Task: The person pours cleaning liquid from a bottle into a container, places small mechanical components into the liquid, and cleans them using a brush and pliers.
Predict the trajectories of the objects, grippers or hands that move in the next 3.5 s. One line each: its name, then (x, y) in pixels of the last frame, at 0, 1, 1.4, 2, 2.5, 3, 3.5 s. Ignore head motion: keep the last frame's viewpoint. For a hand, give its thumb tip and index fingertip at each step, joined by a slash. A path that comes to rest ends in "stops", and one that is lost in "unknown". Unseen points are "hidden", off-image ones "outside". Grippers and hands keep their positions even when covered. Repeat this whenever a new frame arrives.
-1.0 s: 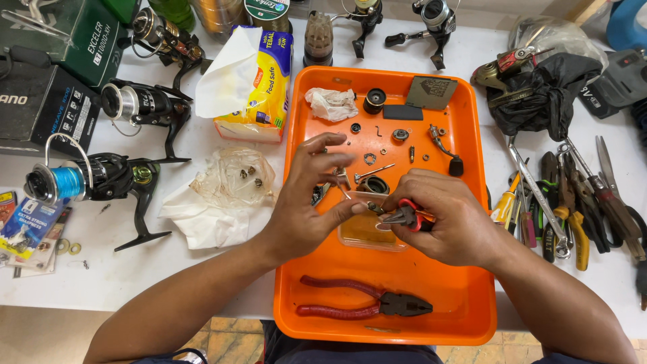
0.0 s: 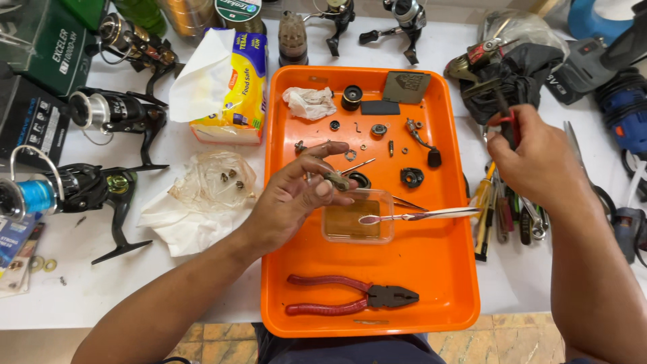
small red-and-black pliers: (505, 117) (480, 172) stops
small metal reel part with bail wire: (339, 182) (345, 188) (348, 198) (337, 215) (336, 218) (338, 222) (339, 225)
left hand: (328, 185)/(336, 180) (339, 189)/(345, 190) (340, 199)/(351, 196) (338, 224)/(346, 213) (338, 226)/(345, 214) (338, 227)/(345, 216) (336, 223)/(340, 219)
right hand: (493, 136)/(498, 127) (509, 210)/(523, 215) (518, 211)/(534, 216) (441, 245)/(433, 248) (434, 242)/(427, 272) (437, 243)/(429, 273) (436, 248)/(407, 249)

